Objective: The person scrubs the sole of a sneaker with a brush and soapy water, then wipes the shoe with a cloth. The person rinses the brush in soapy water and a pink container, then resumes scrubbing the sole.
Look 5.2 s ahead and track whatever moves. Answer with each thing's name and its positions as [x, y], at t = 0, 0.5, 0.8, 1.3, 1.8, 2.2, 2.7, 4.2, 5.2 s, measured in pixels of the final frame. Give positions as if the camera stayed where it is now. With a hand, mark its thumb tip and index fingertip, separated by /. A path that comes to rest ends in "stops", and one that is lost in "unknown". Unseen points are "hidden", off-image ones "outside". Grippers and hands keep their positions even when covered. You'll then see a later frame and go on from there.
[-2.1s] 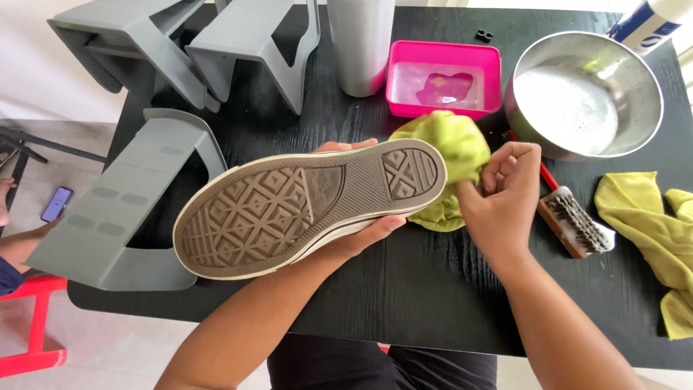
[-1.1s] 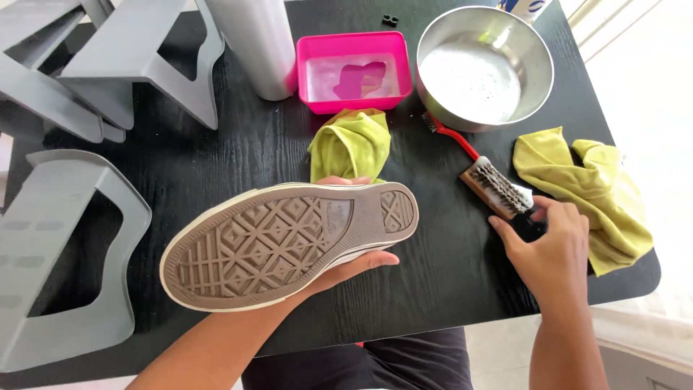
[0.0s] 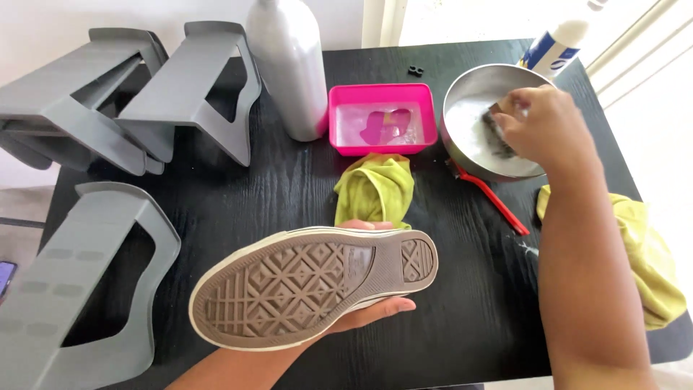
wooden scrub brush: [501, 128] [507, 124] [496, 127] [492, 125] [499, 115] [504, 99] [496, 93] [490, 112] [489, 110]
right hand: [496, 113]/[498, 107] [497, 117]/[508, 109] [486, 120]/[494, 106] [479, 120]/[493, 107] [498, 98]/[494, 102] [514, 78]/[509, 56] [488, 112]/[496, 82] [487, 128]/[495, 109] [487, 128]/[497, 112]

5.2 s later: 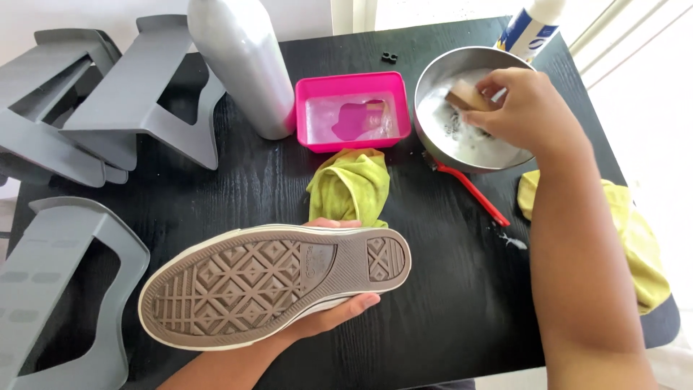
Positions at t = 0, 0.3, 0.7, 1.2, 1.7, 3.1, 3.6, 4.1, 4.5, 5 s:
sneaker with brown sole: [275, 282] [276, 282] [275, 281] [275, 281] [276, 281] [134, 288] [248, 281] [259, 281] stops
wooden scrub brush: [471, 101] [474, 98] [489, 82] [497, 75] [489, 81] [479, 93] [474, 91] [478, 91] [481, 92] [485, 80]
crumpled lime-green cloth: [349, 188] [349, 188] [349, 188] [349, 188] [349, 188] [216, 194] [218, 203] stops
left hand: [372, 300]/[347, 233] [373, 298]/[348, 231] [374, 296]/[352, 230] [374, 296]/[351, 232] [374, 297]/[351, 231] [249, 255]/[228, 210] [350, 270]/[301, 205] [356, 281]/[314, 213] [358, 279]/[317, 212] [355, 273]/[315, 208]
right hand: [468, 120]/[480, 103] [470, 116]/[486, 95] [485, 95]/[501, 79] [486, 88]/[503, 65] [483, 94]/[497, 76] [474, 106]/[489, 83] [471, 108]/[484, 88] [469, 106]/[484, 85] [474, 103]/[490, 80] [479, 85]/[495, 62]

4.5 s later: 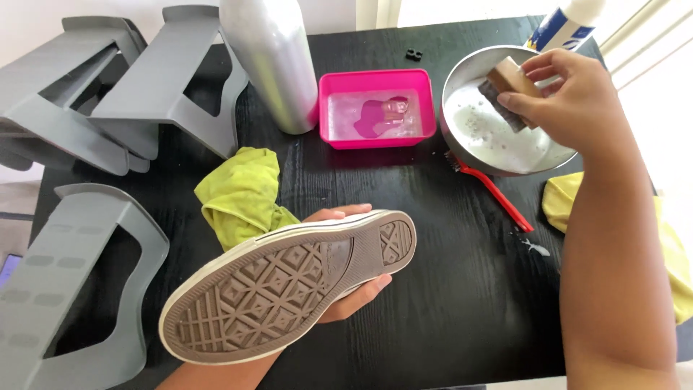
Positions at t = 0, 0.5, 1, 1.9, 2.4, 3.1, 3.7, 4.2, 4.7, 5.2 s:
sneaker with brown sole: [288, 280] [283, 276] [285, 273] [279, 276] [276, 273] [276, 273] [268, 270] [300, 295] [297, 289] [298, 289]
wooden scrub brush: [511, 91] [517, 79] [518, 76] [428, 33] [363, 108] [363, 107] [364, 108] [373, 73] [368, 76] [372, 71]
left hand: [384, 281]/[348, 213] [381, 275]/[344, 209] [380, 275]/[340, 207] [372, 275]/[332, 213] [364, 260]/[326, 198] [365, 262]/[317, 196] [361, 263]/[304, 194] [379, 285]/[323, 224] [377, 280]/[321, 221] [376, 278]/[321, 220]
right hand: [504, 102]/[521, 79] [511, 84]/[529, 60] [518, 77]/[526, 59] [425, 47]/[449, 23] [372, 124]/[363, 98] [375, 125]/[369, 101] [367, 124]/[367, 96] [370, 94]/[374, 67] [373, 87]/[366, 52] [374, 90]/[368, 58]

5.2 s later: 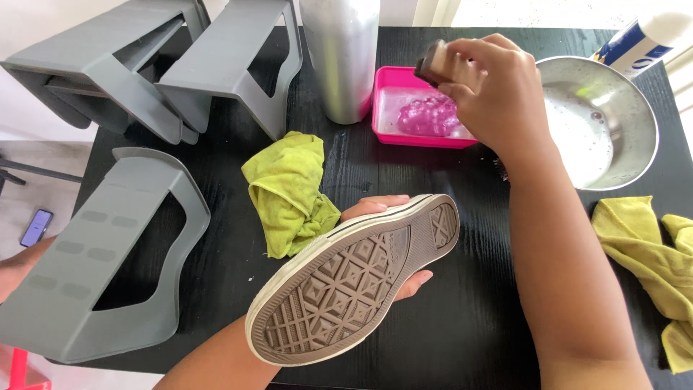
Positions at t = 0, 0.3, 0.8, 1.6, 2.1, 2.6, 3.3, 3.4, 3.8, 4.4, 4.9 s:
sneaker with brown sole: [353, 278] [353, 278] [355, 281] [356, 284] [354, 279] [364, 293] [373, 279] [357, 275] stops
wooden scrub brush: [445, 68] [437, 80] [592, 80] [614, 128] [623, 128] [630, 127] [645, 124] [639, 130] [629, 122] [627, 124] [621, 122]
left hand: [430, 278]/[388, 212] [430, 276]/[388, 214] [427, 283]/[390, 214] [429, 294]/[409, 219] [416, 234]/[415, 215] [447, 303]/[431, 220] [436, 261]/[424, 209] [406, 203]/[412, 199] [422, 209]/[430, 231] [413, 202]/[421, 214] [410, 210]/[419, 219]
right hand: [443, 88]/[443, 54] [448, 99]/[434, 68] [572, 94]/[605, 62] [616, 147]/[637, 111] [623, 146]/[643, 112] [628, 146]/[652, 120] [641, 146]/[675, 110] [634, 147]/[665, 110] [628, 142]/[656, 106] [622, 143]/[651, 109] [619, 140]/[646, 107]

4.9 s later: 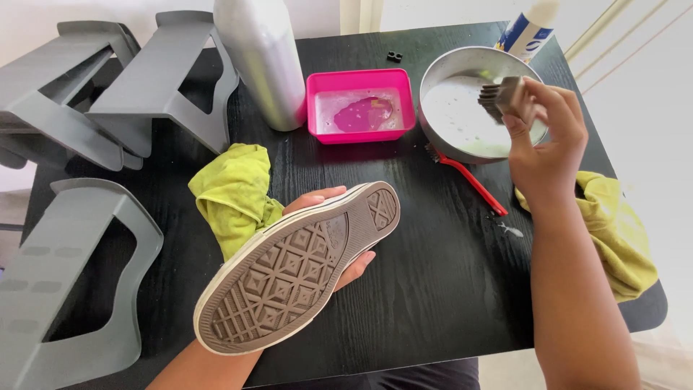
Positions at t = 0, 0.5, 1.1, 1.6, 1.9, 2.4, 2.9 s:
wooden scrub brush: [507, 101] [505, 103] [504, 105] [515, 103] [523, 103] [531, 107] [383, 219]
left hand: [339, 201]/[352, 209] [371, 263]/[329, 200] [339, 219]/[345, 200] [369, 264]/[327, 200] [350, 258]/[340, 204] [372, 262]/[327, 204] [374, 264]/[330, 210]
right hand: [510, 116]/[520, 85] [508, 120]/[517, 86] [505, 119]/[513, 90] [518, 113]/[535, 77] [526, 113]/[539, 77] [532, 116]/[573, 71] [386, 220]/[382, 175]

